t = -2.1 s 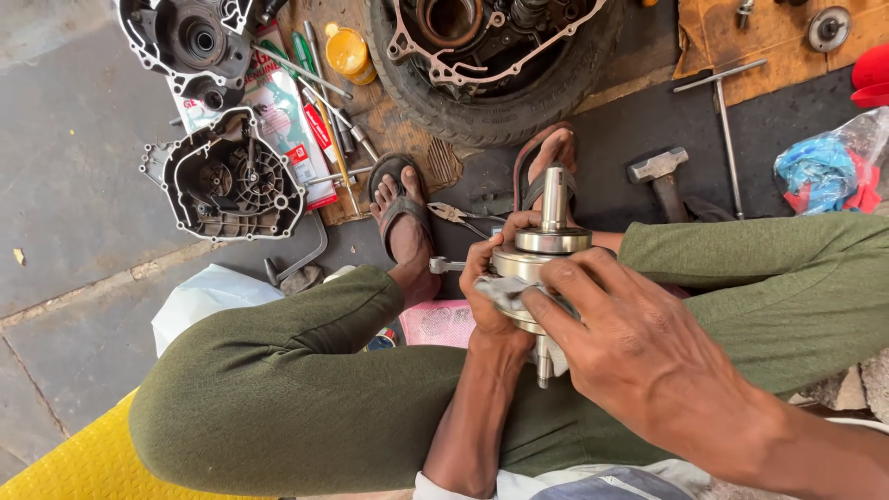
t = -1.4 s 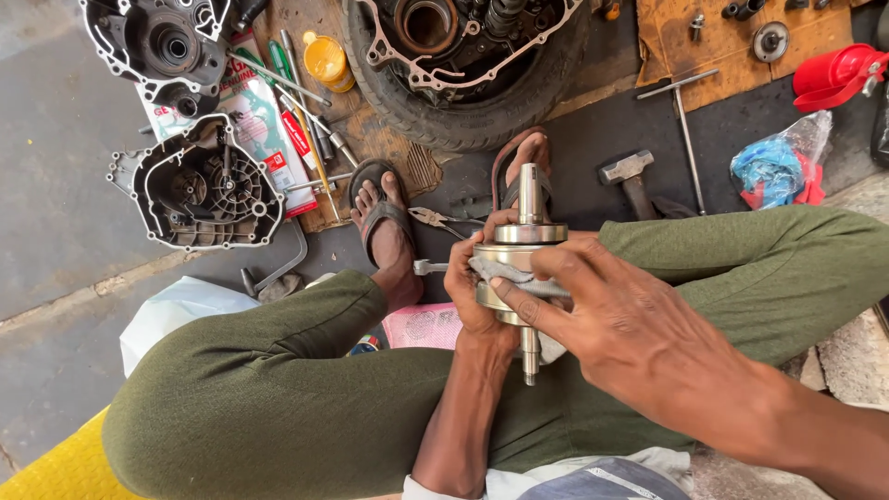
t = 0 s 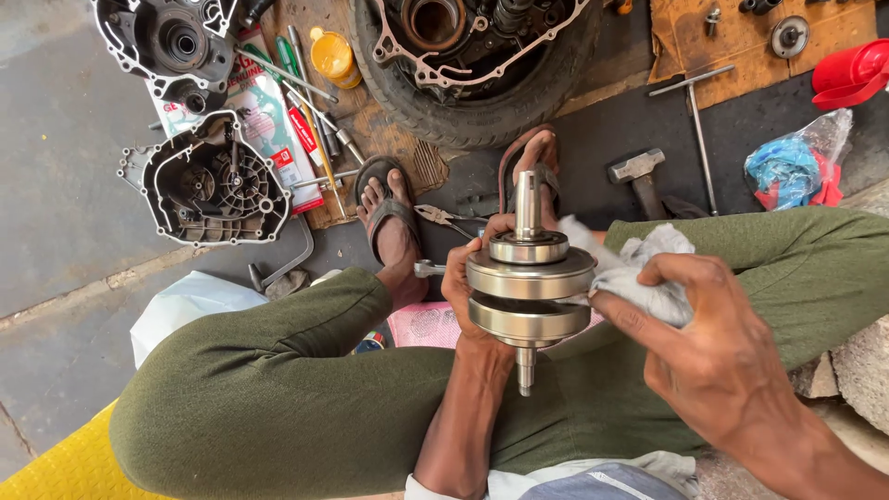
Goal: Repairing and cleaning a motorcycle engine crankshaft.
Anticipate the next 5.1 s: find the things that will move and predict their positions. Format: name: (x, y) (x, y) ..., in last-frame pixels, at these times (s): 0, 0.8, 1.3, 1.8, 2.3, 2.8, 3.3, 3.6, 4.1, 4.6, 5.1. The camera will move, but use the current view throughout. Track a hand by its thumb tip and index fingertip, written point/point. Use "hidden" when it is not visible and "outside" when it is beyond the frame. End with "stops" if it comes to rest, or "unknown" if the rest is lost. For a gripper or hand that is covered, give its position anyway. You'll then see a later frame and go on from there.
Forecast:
steel crankshaft with connecting rod: (528, 289) (532, 281) (523, 285) (532, 244) (497, 261) (505, 225) (550, 264) (545, 280) (541, 233) (532, 237) (534, 230)
grey cleaning rag: (642, 275) (625, 320) (555, 306) (619, 289) (543, 293) (591, 282) (524, 304) (550, 316) (618, 254) (520, 252) (495, 249)
left hand: (472, 240)/(515, 222) (469, 240)/(511, 219) (466, 241)/(509, 222) (470, 232)/(506, 211) (448, 230)/(486, 214) (453, 231)/(495, 220) (493, 231)/(542, 222) (484, 228)/(542, 220) (470, 213)/(515, 196) (470, 206)/(535, 170) (471, 208)/(525, 186)
right hand: (655, 337)/(599, 298) (486, 351)/(459, 319) (585, 335)/(568, 296) (476, 300)/(462, 278) (577, 297)/(557, 274) (457, 320)/(444, 286) (526, 350)/(527, 322) (587, 332)/(592, 314) (506, 275)/(485, 255) (570, 289)/(540, 263) (536, 263)/(507, 238)

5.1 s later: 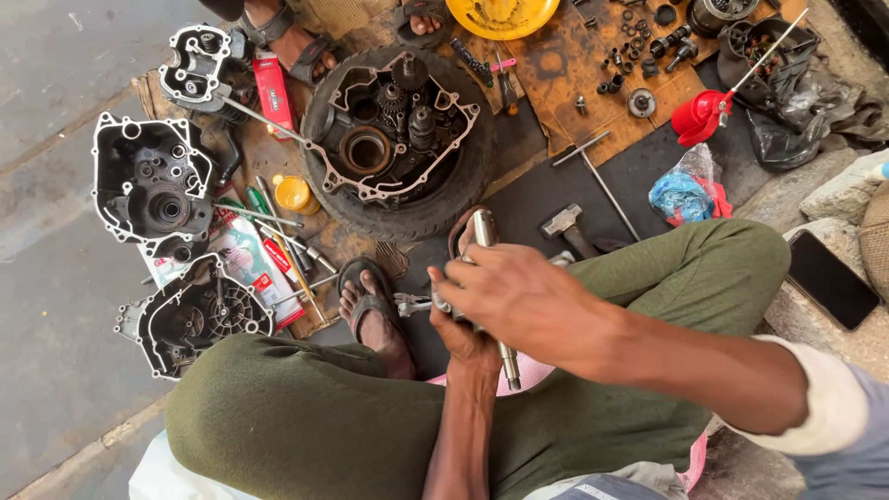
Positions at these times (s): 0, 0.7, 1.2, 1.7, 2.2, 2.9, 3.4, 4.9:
steel crankshaft with connecting rod: (486, 292) (480, 287) (489, 291) (492, 266) (480, 287) (489, 289) (480, 288) (481, 306)
grey cleaning rag: (447, 301) (523, 257) (488, 292) (537, 271) (525, 295) (492, 289) (580, 261) (550, 272)
left hand: (431, 286)/(470, 260) (430, 279)/(455, 260) (428, 270)/(471, 250) (429, 277)/(466, 258) (417, 270)/(469, 244) (436, 272)/(486, 248) (414, 271)/(482, 225) (420, 292)/(469, 268)
right hand: (481, 303)/(454, 290) (468, 309)/(458, 290) (543, 303)/(512, 282) (451, 305)/(447, 296) (533, 284)/(536, 273) (517, 293)/(508, 286) (616, 252)/(595, 226) (539, 302)/(529, 276)

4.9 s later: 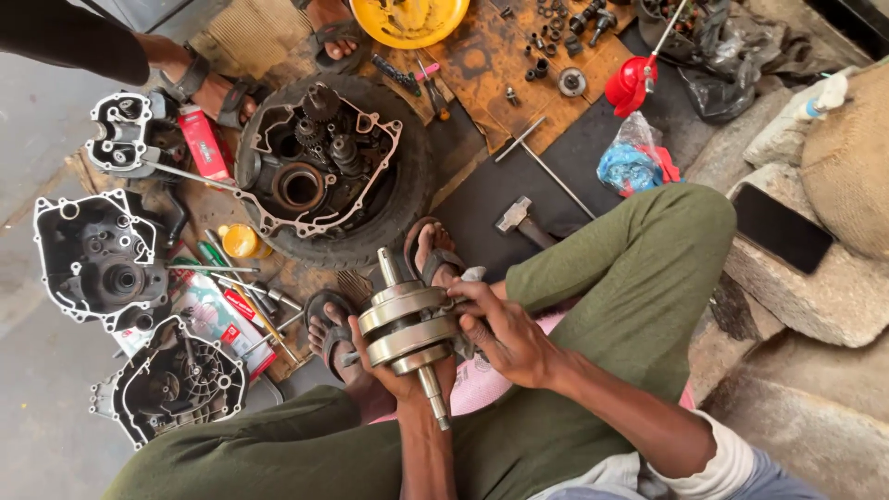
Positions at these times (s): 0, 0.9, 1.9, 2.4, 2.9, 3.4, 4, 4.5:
steel crankshaft with connecting rod: (408, 331) (457, 286) (503, 253) (502, 253) (500, 248) (499, 255) (503, 254) (511, 251)
grey cleaning rag: (469, 285) hidden (476, 312) (461, 308) (472, 269) (480, 276) (455, 258) (472, 269)
left hand: (350, 324)/(397, 290) (417, 267)/(433, 265) (491, 335)/(485, 321) (444, 302)/(437, 297) (490, 297)/(448, 263) (465, 297)/(443, 245) (452, 275)/(436, 246) (485, 297)/(456, 252)
right hand: (460, 320)/(452, 291) (484, 251)/(442, 259) (543, 219)/(467, 225) (546, 217)/(467, 221) (540, 220)/(468, 220) (538, 222)/(467, 227) (548, 219)/(476, 219) (548, 219)/(478, 221)

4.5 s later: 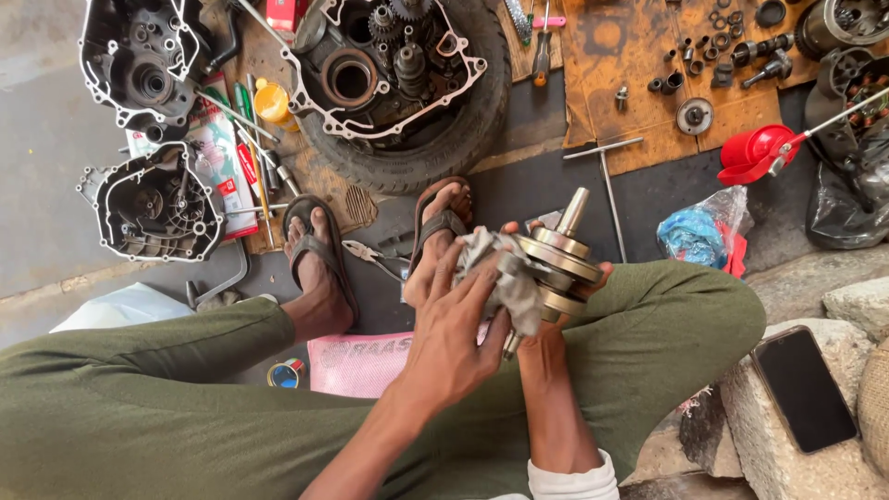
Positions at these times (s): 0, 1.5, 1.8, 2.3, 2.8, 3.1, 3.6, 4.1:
steel crankshaft with connecting rod: (553, 274) (567, 255) (547, 269) (517, 285) (473, 283) (443, 286) (346, 254) (337, 267)
grey cleaning rag: (503, 278) (509, 344) (477, 301) (476, 318) (475, 330) (475, 335) (403, 333) (263, 244)
left hand: (500, 312)/(497, 252) (474, 443)/(492, 389) (516, 385)/(517, 350) (541, 329)/(484, 230) (497, 314)/(447, 244) (453, 314)/(433, 250) (275, 243)/(384, 213) (283, 252)/(347, 222)
right hand: (611, 264)/(538, 225) (611, 266)/(536, 228) (610, 267)/(534, 228) (566, 266)/(516, 255) (518, 266)/(481, 262) (483, 277)/(468, 262) (415, 327)/(422, 274) (255, 272)/(276, 237)

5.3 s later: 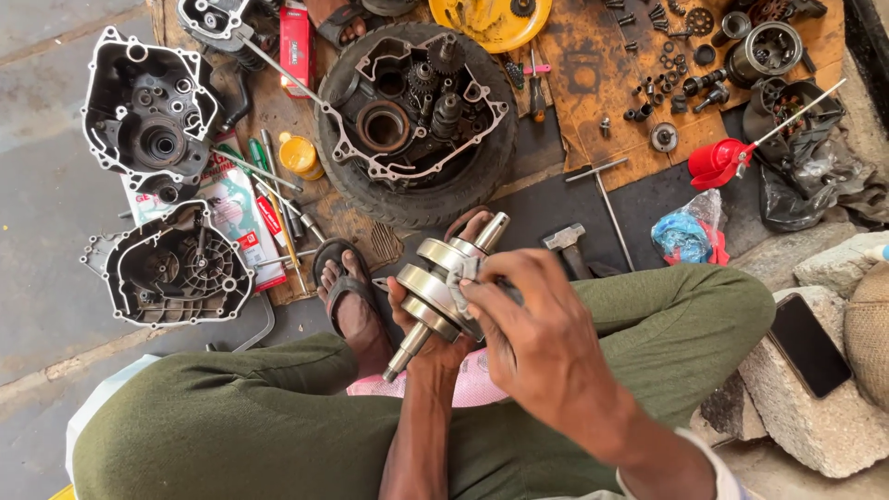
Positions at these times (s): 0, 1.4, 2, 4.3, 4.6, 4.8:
steel crankshaft with connecting rod: (443, 289) (425, 282) (397, 286) (409, 236) stops
grey cleaning rag: (469, 287) (509, 288) (489, 308) (553, 198) stops
left hand: (384, 280)/(467, 220) (438, 275)/(424, 261) (373, 280)/(432, 249) (380, 241)/(408, 232) (385, 237)/(407, 228) (380, 226)/(397, 222)
right hand: (471, 304)/(465, 277) (436, 320)/(423, 282) (448, 329)/(454, 319) (674, 164)/(674, 147) (555, 143)/(554, 120) (498, 140)/(496, 121)

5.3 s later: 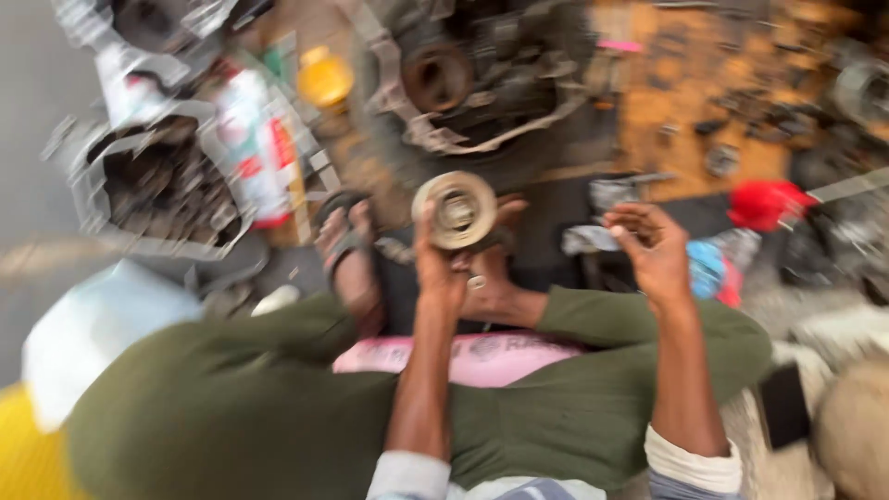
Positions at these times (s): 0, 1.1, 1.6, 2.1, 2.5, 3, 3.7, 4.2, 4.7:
steel crankshaft with connecting rod: (454, 211) (432, 174) (432, 191) (426, 194) (434, 193) stops
red oil can with long spout: (768, 206) (724, 188) (729, 168) (540, 244) (534, 248) (546, 232) stops
left hand: (426, 206)/(449, 202) (399, 167)/(441, 170) (397, 179)/(436, 197) (389, 184)/(431, 198) (403, 186)/(435, 202) (407, 196)/(432, 201) (407, 182)/(440, 199) stops
right hand: (615, 229)/(619, 213) (748, 189)/(730, 187) (750, 180)/(748, 173) (587, 240)/(569, 248) (559, 255)/(549, 260) (566, 238)/(563, 243) (568, 239)/(566, 244) stops

